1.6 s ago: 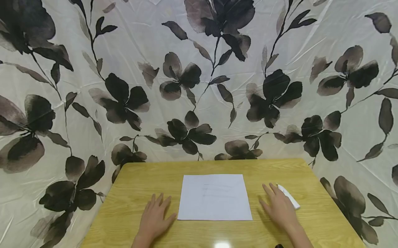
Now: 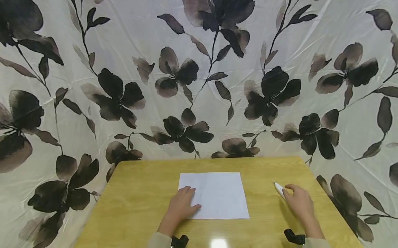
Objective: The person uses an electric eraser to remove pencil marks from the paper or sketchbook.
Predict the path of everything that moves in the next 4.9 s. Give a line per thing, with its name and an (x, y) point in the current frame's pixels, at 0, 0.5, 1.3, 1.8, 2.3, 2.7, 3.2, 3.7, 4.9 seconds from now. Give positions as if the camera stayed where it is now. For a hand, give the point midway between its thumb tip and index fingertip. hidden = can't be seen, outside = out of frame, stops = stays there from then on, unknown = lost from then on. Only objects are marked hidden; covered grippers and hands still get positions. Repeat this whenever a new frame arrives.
white electric eraser: (284, 193) (283, 192) (283, 192) (279, 188) (264, 184) (258, 183) (253, 182) (246, 180) (240, 180)
right hand: (277, 187) (277, 190) (276, 192) (270, 188) (255, 184) (247, 182) (241, 180) (234, 180) (230, 182)

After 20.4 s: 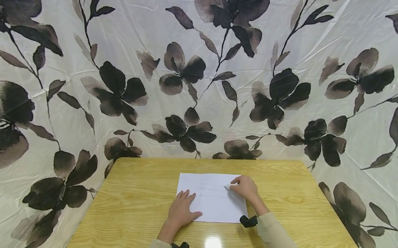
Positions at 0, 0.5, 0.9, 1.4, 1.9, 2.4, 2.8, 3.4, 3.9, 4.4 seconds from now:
white electric eraser: (234, 185) (233, 184) (232, 184) (236, 185) (240, 190) (239, 194) stops
right hand: (224, 184) (223, 184) (223, 184) (226, 183) (230, 188) (230, 193) stops

